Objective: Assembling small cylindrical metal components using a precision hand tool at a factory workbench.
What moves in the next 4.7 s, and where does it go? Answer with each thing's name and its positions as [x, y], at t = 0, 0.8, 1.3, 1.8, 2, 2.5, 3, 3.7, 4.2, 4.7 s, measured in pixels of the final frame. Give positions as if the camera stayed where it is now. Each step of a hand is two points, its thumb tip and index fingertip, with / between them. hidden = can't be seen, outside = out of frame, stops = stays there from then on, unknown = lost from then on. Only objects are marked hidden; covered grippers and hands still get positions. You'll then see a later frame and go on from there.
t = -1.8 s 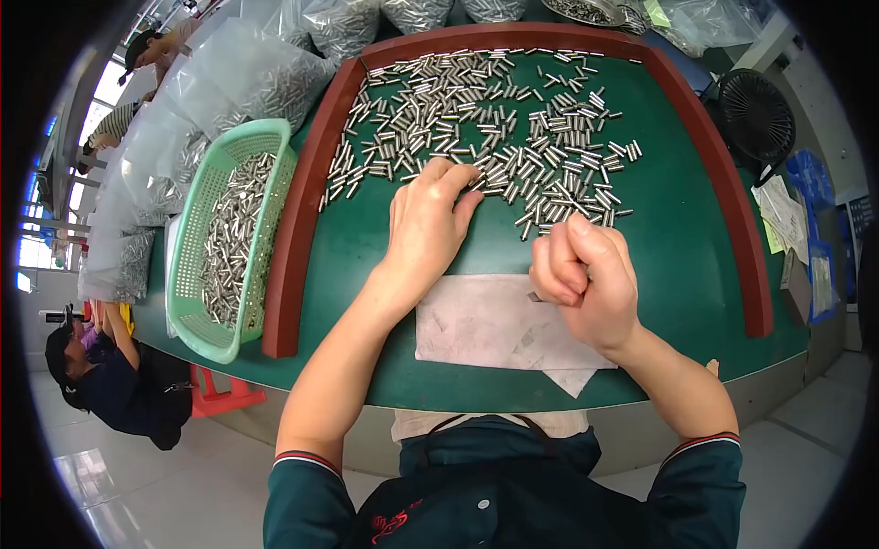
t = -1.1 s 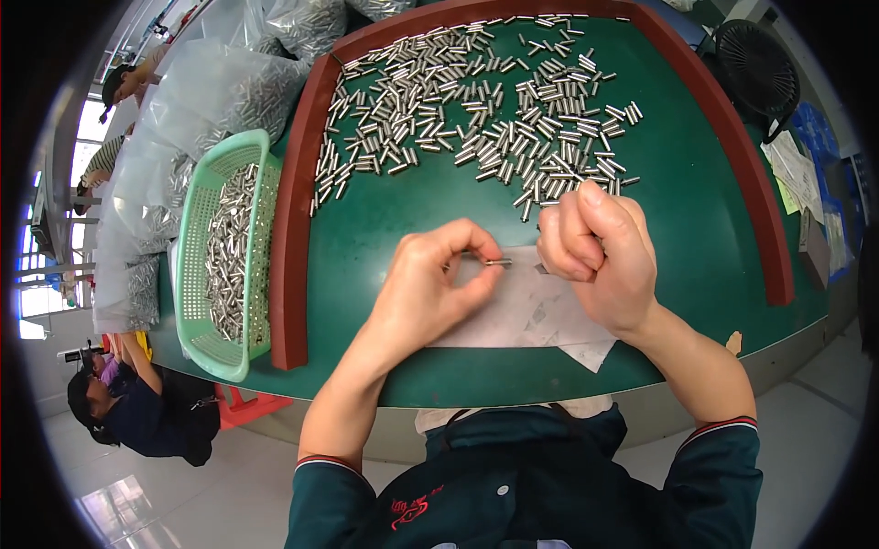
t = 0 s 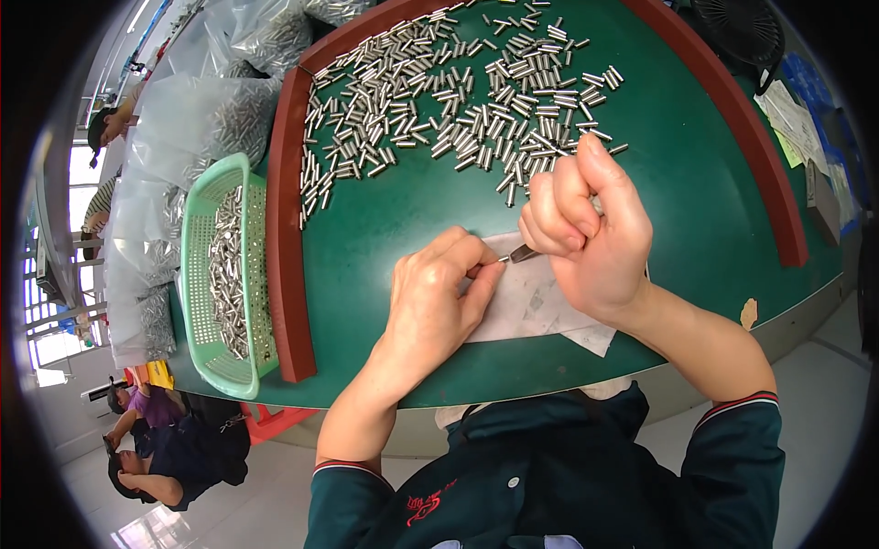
small metal cylinder: [503, 259] [504, 260] [503, 256] [438, 223] [436, 215] hidden hidden hidden hidden hidden
small metal cylinder: hidden hidden hidden hidden hidden [374, 171] [496, 256] [498, 258] [496, 255] [407, 203]
left hand: [489, 267]/[480, 269] [491, 269]/[479, 268] [491, 264]/[479, 265] [425, 219]/[439, 211] [421, 211]/[445, 203] [366, 187]/[358, 182] [478, 270]/[472, 267] [477, 272]/[473, 273] [477, 267]/[476, 268] [394, 208]/[397, 208]

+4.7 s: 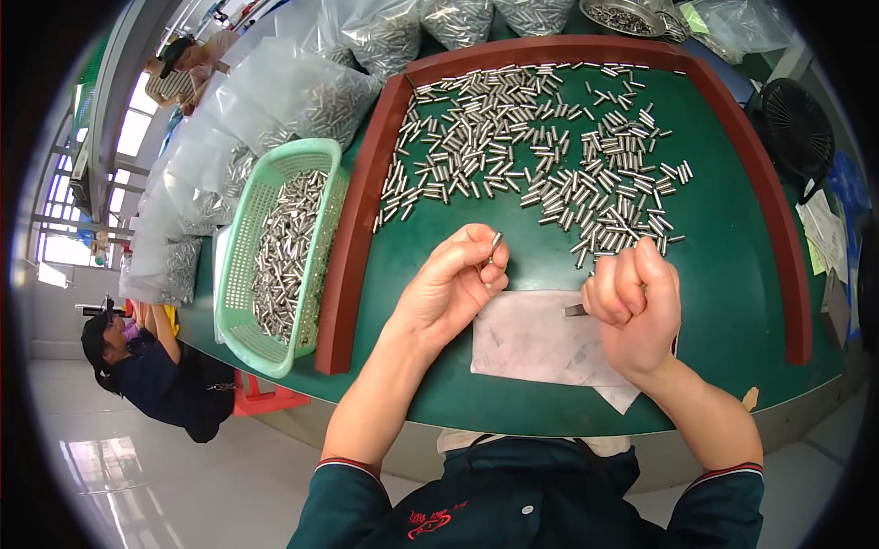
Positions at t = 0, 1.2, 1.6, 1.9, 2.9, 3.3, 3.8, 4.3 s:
small metal cylinder: hidden [549, 296] [549, 310] [553, 314] [555, 314] [556, 313] [518, 264] hidden
left hand: [483, 246]/[485, 246] [524, 297]/[522, 291] [537, 318]/[533, 310] [536, 322]/[533, 318] [539, 323]/[526, 324] [538, 313]/[529, 314] [504, 258]/[515, 259] [431, 210]/[437, 227]

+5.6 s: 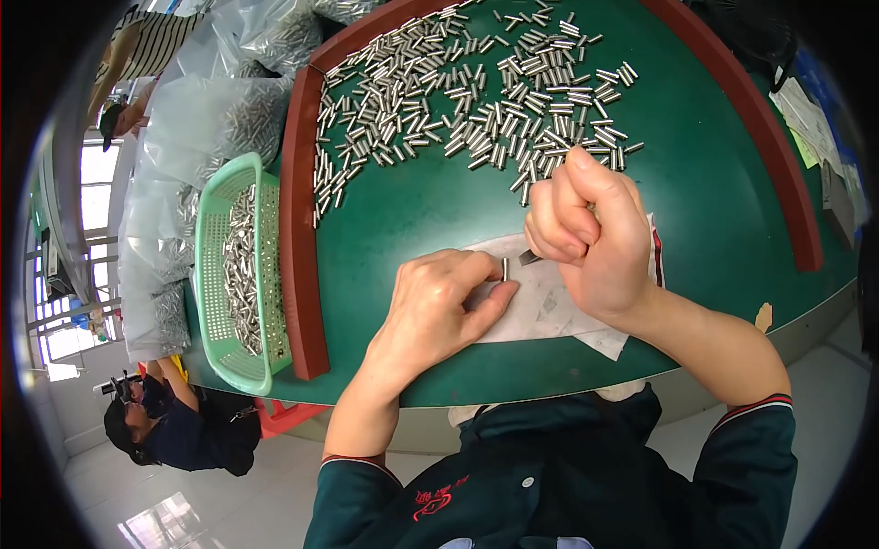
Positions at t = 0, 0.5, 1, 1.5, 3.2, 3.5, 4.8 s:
left hand: [501, 291]/[487, 283] [494, 284]/[486, 287] [495, 284]/[487, 288] [495, 284]/[485, 292] [363, 168]/[359, 160] [381, 165]/[367, 168] [491, 279]/[483, 273]
right hand: [573, 149]/[594, 232] [592, 150]/[609, 235] [583, 156]/[604, 239] [559, 184]/[583, 270] [576, 155]/[599, 232] [574, 153]/[598, 230] [579, 163]/[591, 245]

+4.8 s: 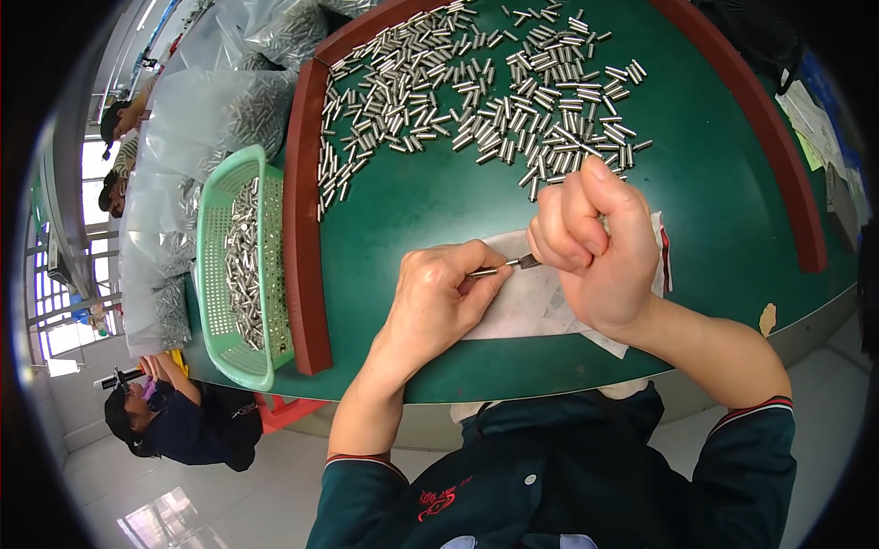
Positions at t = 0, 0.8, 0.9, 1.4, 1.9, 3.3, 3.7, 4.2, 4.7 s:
small metal cylinder: [511, 264] [510, 259] [506, 257] [462, 227] hidden hidden hidden hidden hidden
left hand: [497, 274]/[490, 268] [496, 271]/[492, 268] [492, 263]/[488, 262] [449, 228]/[474, 219] [416, 214]/[434, 227] [505, 269]/[488, 268] stops
right hand: [590, 159]/[601, 242] [563, 154]/[579, 235] [591, 140]/[607, 220] [589, 147]/[603, 223] [588, 143]/[607, 222] [593, 155]/[604, 234] [588, 161]/[599, 240] [586, 152]/[599, 233] [590, 153]/[602, 230]

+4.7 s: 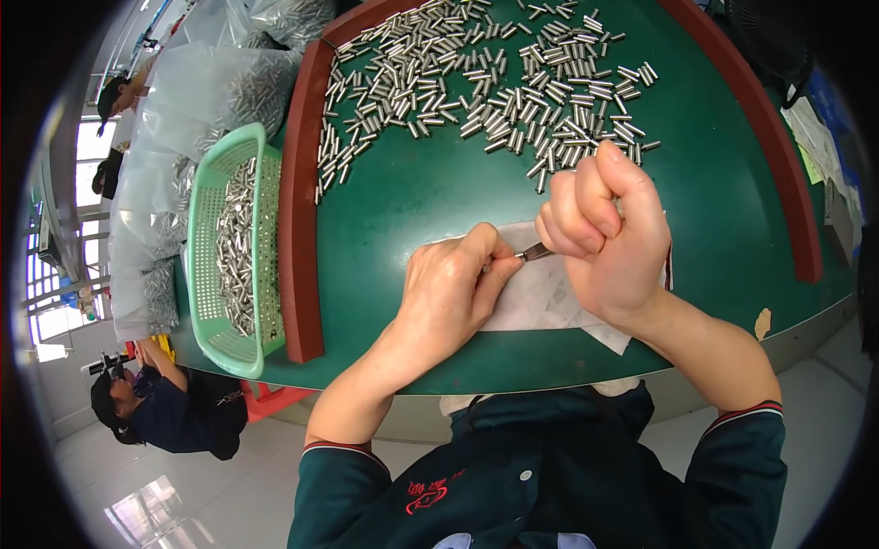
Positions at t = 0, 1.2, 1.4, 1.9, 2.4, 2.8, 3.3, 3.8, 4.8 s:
small metal cylinder: hidden hidden hidden [411, 149] [511, 252] stops
left hand: [508, 259]/[493, 263] [429, 180]/[465, 205] [386, 154]/[410, 179] [407, 154]/[402, 149] [499, 260]/[485, 255] unknown
right hand: [604, 146]/[612, 224] [587, 146]/[601, 224] stops

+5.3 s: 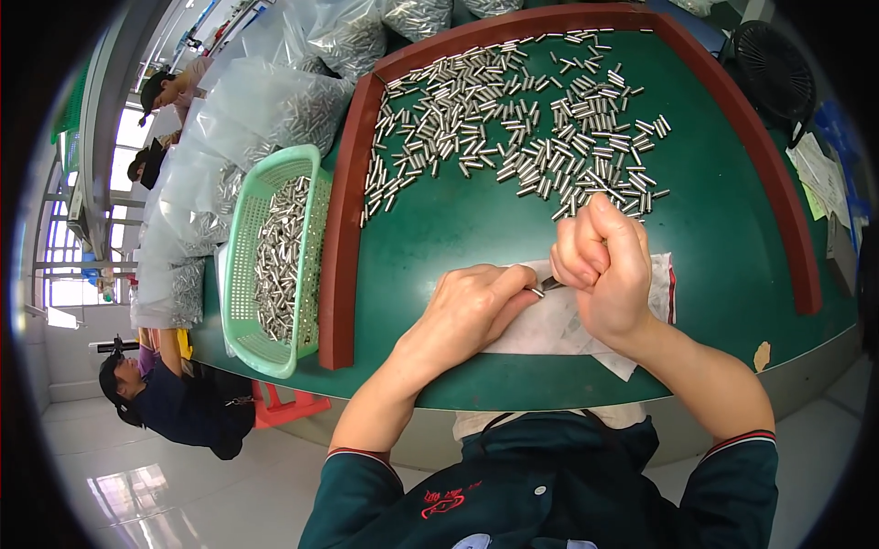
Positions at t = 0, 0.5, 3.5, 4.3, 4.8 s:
small metal cylinder: [536, 291] [483, 246] hidden hidden hidden
left hand: [527, 297]/[523, 287] [473, 243]/[481, 250] [408, 185]/[404, 184] [516, 289]/[518, 283] [513, 290]/[489, 293]

